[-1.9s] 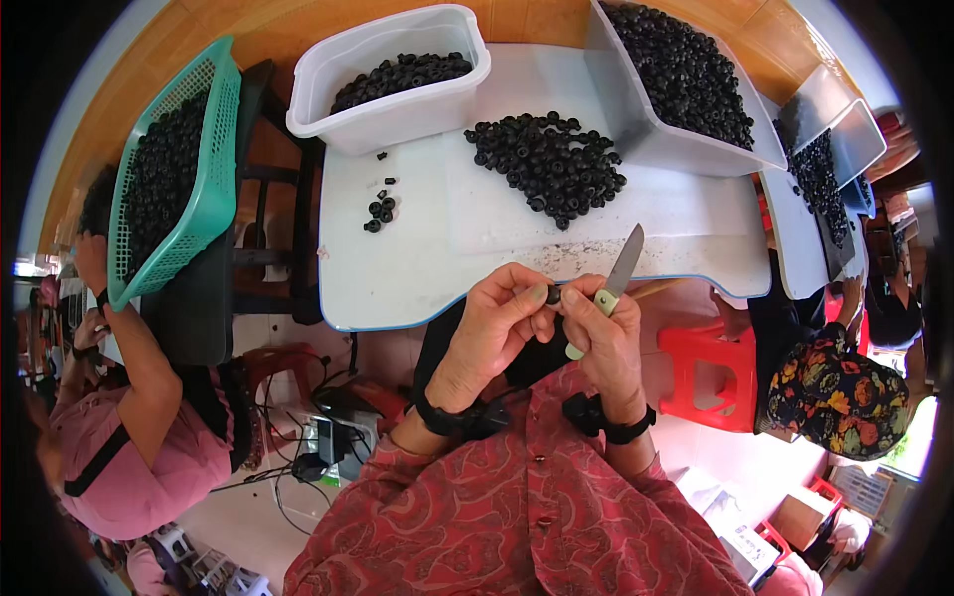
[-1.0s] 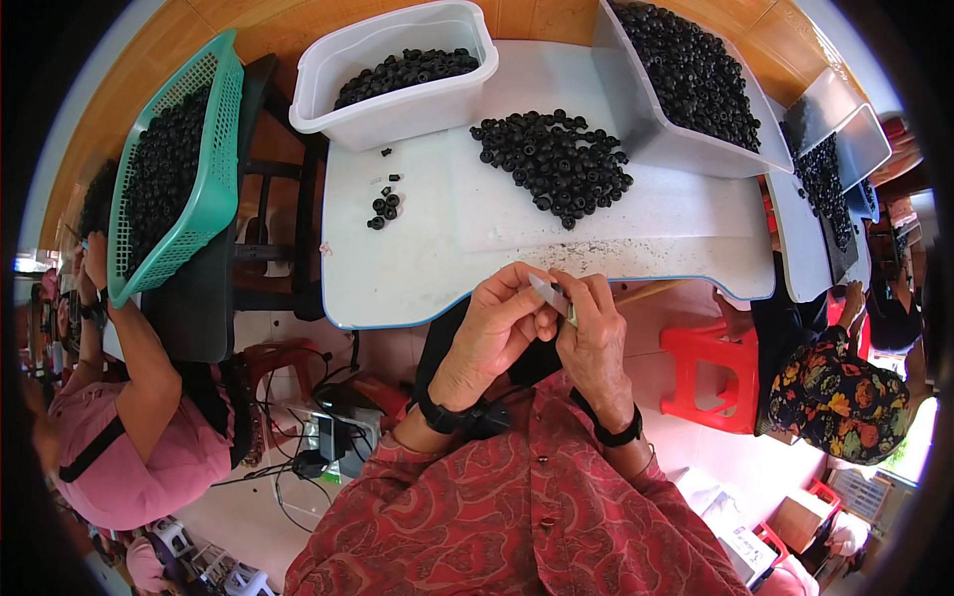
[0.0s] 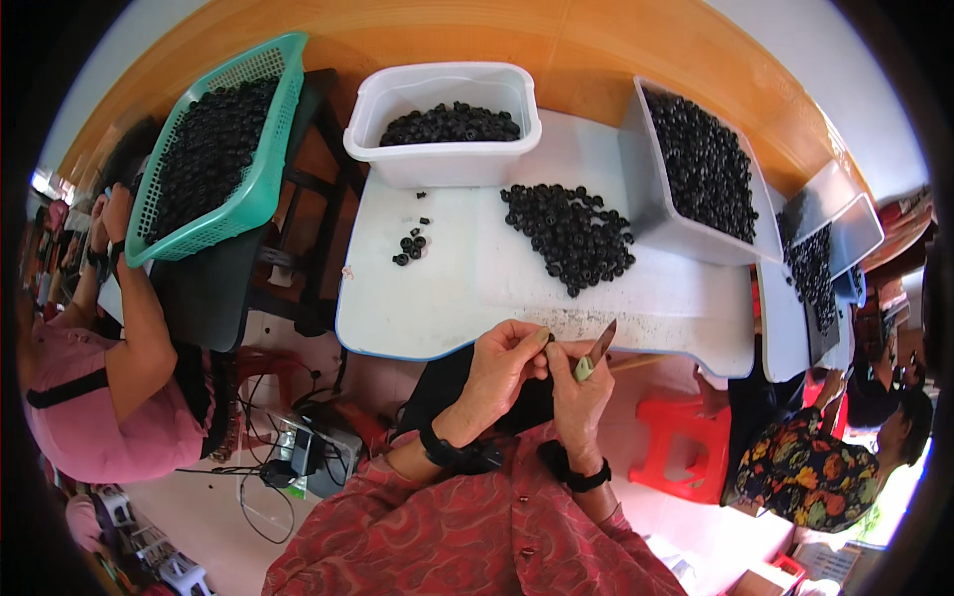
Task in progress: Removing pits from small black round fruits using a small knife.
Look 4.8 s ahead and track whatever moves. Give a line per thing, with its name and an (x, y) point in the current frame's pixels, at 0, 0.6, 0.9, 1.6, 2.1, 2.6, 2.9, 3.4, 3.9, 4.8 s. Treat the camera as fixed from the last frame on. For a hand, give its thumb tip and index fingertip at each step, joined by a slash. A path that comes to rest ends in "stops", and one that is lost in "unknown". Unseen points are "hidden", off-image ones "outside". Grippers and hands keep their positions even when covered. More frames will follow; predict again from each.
small knife with pale green handle: (592, 358) (605, 363) (603, 364) (605, 362) (611, 353) (613, 356) (610, 357) (568, 360) (568, 362) (609, 361)
small black round fruit: hidden hidden hidden (556, 283) (569, 334) (568, 341) (565, 340) (560, 347) stops
left hand: (543, 332)/(545, 335) (483, 148)/(490, 154) (542, 260)/(536, 254) (559, 292)/(555, 275) (560, 337)/(567, 326) (558, 341)/(568, 331) (553, 337)/(564, 326) (547, 341)/(556, 331) (547, 342)/(556, 334) (550, 346)/(553, 346)
right hand: (554, 349)/(559, 348) (571, 353)/(570, 359) (570, 354)/(570, 360) (572, 353)/(574, 356) (584, 339)/(574, 337) (585, 344)/(573, 350) (585, 347)/(585, 334) (566, 364)/(562, 325) (566, 362)/(559, 327) (569, 355)/(566, 350)

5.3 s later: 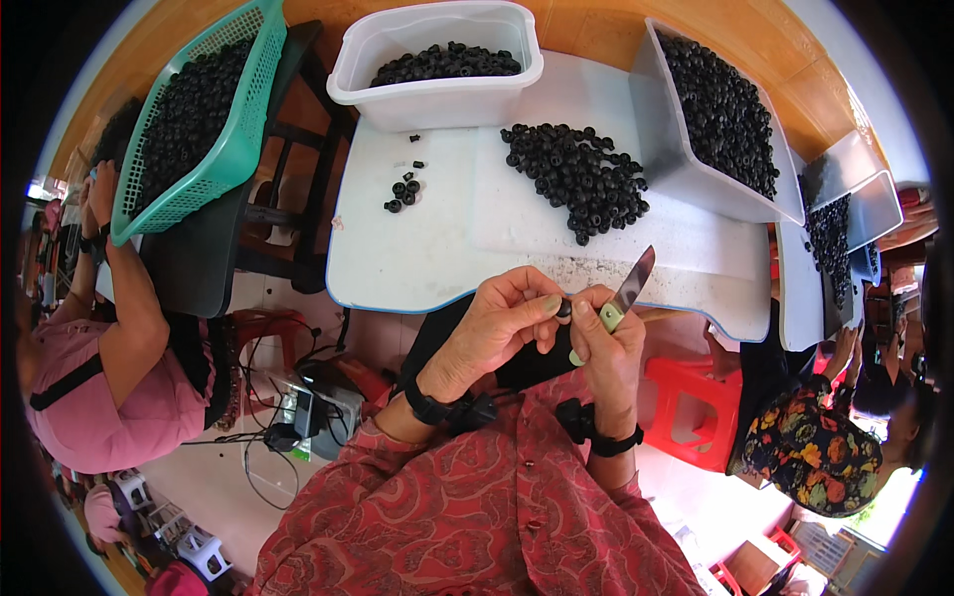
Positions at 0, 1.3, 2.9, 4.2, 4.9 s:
small knife with pale green handle: (616, 308) (626, 319) (615, 312) (567, 311) (567, 311)
left hand: (551, 297)/(557, 299) (494, 130)/(499, 133) (558, 280)/(567, 269) (547, 285)/(553, 282) (546, 289)/(547, 290)
right hand: (580, 301)/(572, 312) (586, 309)/(586, 316) (576, 300)/(580, 284) (571, 319)/(563, 280) (567, 314)/(567, 278)

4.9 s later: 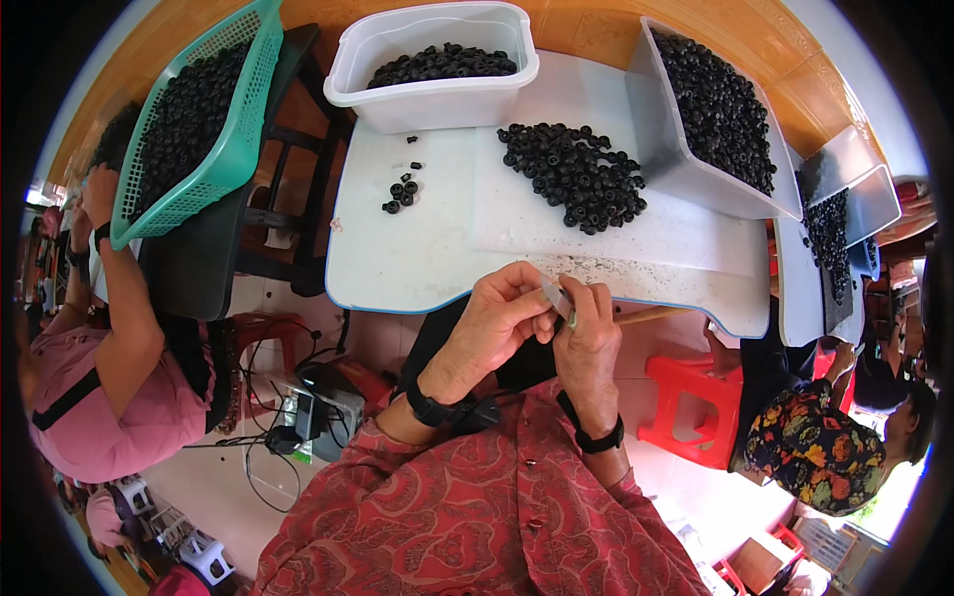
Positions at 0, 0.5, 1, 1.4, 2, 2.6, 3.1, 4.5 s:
small knife with pale green handle: (566, 310) (615, 308) (610, 308) (567, 317) (564, 313) (598, 316) (565, 317) (611, 311)
right hand: (567, 313)/(566, 278) (582, 293)/(572, 292) (573, 301)/(564, 312) (566, 319)/(558, 283) (564, 317)/(556, 279) (583, 307)/(581, 278) (567, 321)/(560, 282) (572, 301)/(568, 311)

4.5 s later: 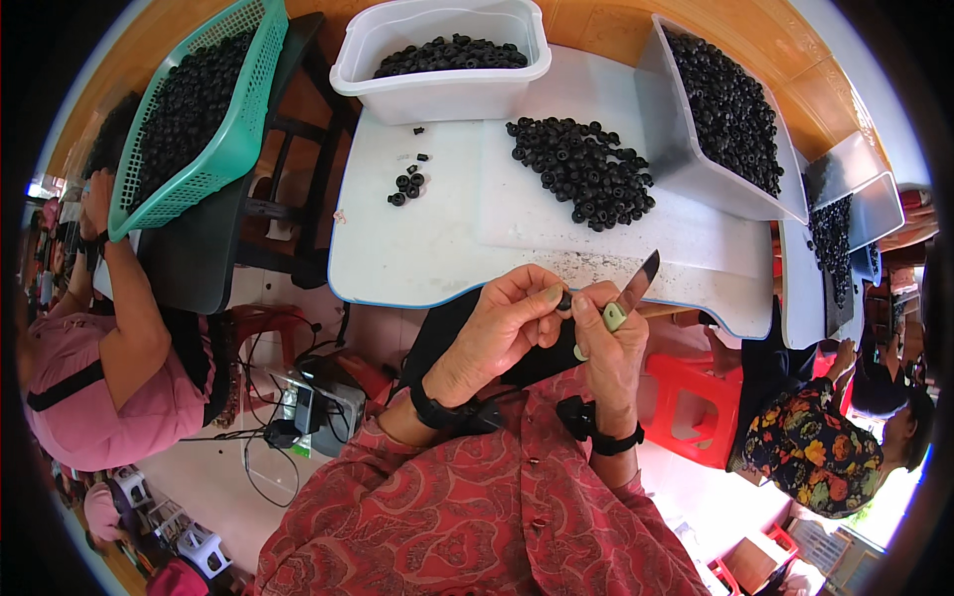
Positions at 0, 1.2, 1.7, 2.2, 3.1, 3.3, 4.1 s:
small black round fruit: (565, 299) (509, 171) hidden hidden hidden hidden hidden
small black round fruit: hidden hidden hidden hidden (566, 261) (561, 269) (566, 292)
left hand: (551, 287)/(560, 292) (494, 158)/(501, 171) (550, 169)/(547, 168) (588, 220)/(593, 204) (555, 259)/(571, 250) (550, 265)/(568, 255) (551, 278)/(562, 271)
right hand: (580, 297)/(576, 308) (579, 298)/(571, 313) (582, 298)/(576, 314) (582, 300)/(577, 313) (589, 287)/(582, 279) (590, 288)/(585, 277) (582, 292)/(574, 290)

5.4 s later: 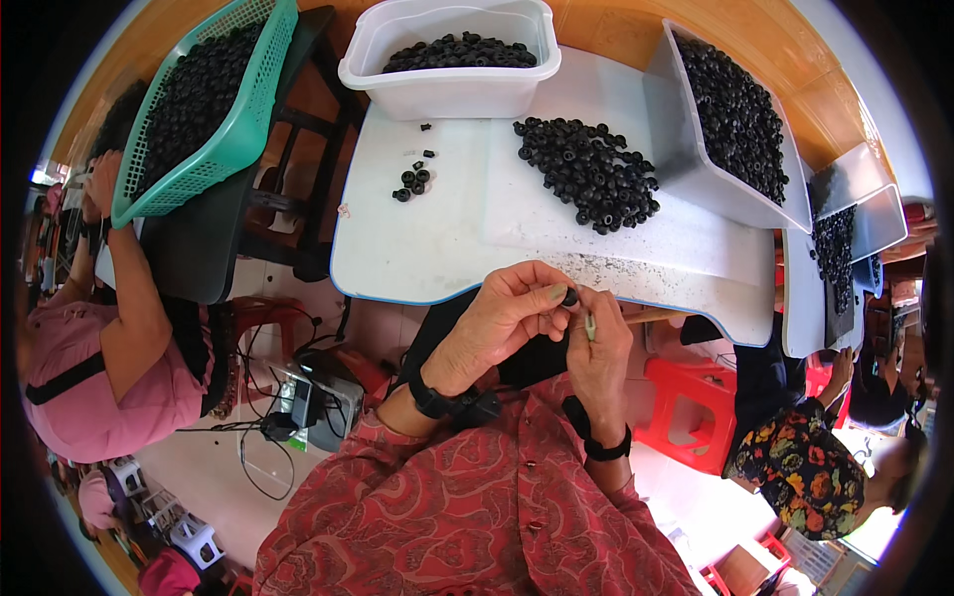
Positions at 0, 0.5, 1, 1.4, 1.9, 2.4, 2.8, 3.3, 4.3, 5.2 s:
small knife with pale green handle: (587, 317) (577, 315) (609, 307) (621, 315) (618, 307) (567, 311) (568, 311) (570, 312) (616, 309) (608, 307)
small black round fruit: (569, 297) (565, 300) (576, 317) (567, 298) (568, 301) (562, 293) (560, 296) (556, 312) (564, 309) (546, 257)
left hand: (554, 285)/(567, 283) (550, 288)/(563, 285) (561, 304)/(568, 304) (556, 289)/(561, 290) (555, 290)/(560, 291) (544, 283)/(553, 280) (544, 288)/(554, 284) (544, 301)/(551, 300) (549, 297)/(556, 299) (531, 244)/(535, 253)
right hand: (578, 311)/(575, 287) (573, 314)/(569, 279) (591, 298)/(591, 277) (574, 305)/(574, 298) (580, 303)/(576, 301) (569, 315)/(566, 275) (570, 312)/(562, 277) (570, 313)/(562, 281) (581, 303)/(573, 310) (576, 297)/(567, 305)

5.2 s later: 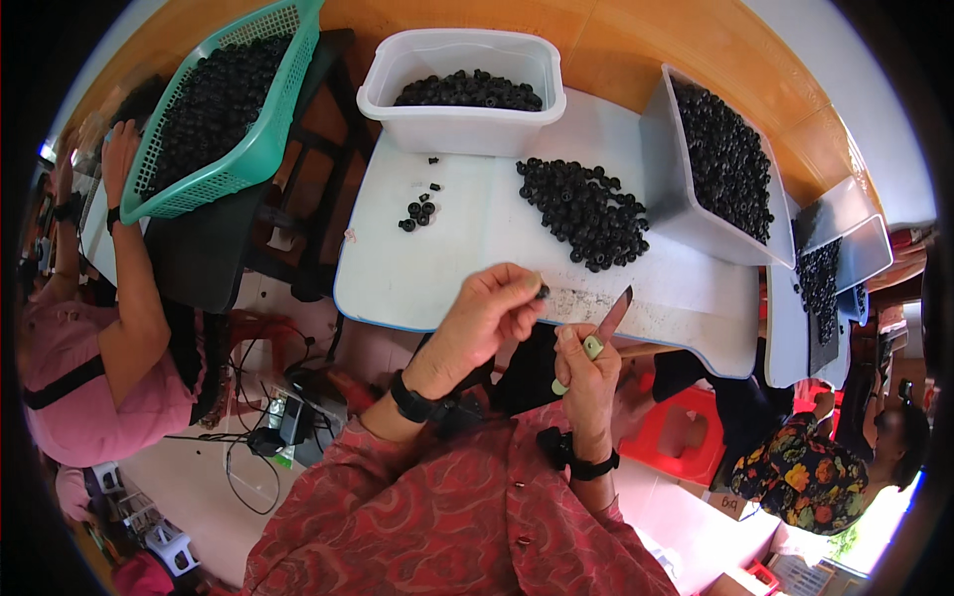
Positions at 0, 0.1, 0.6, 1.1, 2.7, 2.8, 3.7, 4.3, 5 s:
small knife with pale green handle: (598, 340) (602, 342) (609, 343) (606, 345) (602, 340) (603, 341) (562, 342) (561, 340) (611, 333)
small black round fruit: (543, 292) (527, 245) hidden hidden hidden hidden hidden hidden hidden
left hand: (529, 279)/(532, 287) (516, 233)/(521, 244) (533, 173)/(534, 177) (582, 245)/(578, 224) (545, 311)/(554, 310) (546, 312)/(555, 312) (538, 311)/(550, 308) (541, 316)/(548, 313) (546, 324)/(553, 325)
right hand: (568, 330)/(560, 338) (572, 333)/(563, 338) (577, 335)/(571, 343) (576, 335)/(570, 341) (564, 327)/(566, 321) (566, 327)/(566, 323) (563, 343)/(558, 306) (560, 341)/(557, 303) (588, 322)/(590, 306)

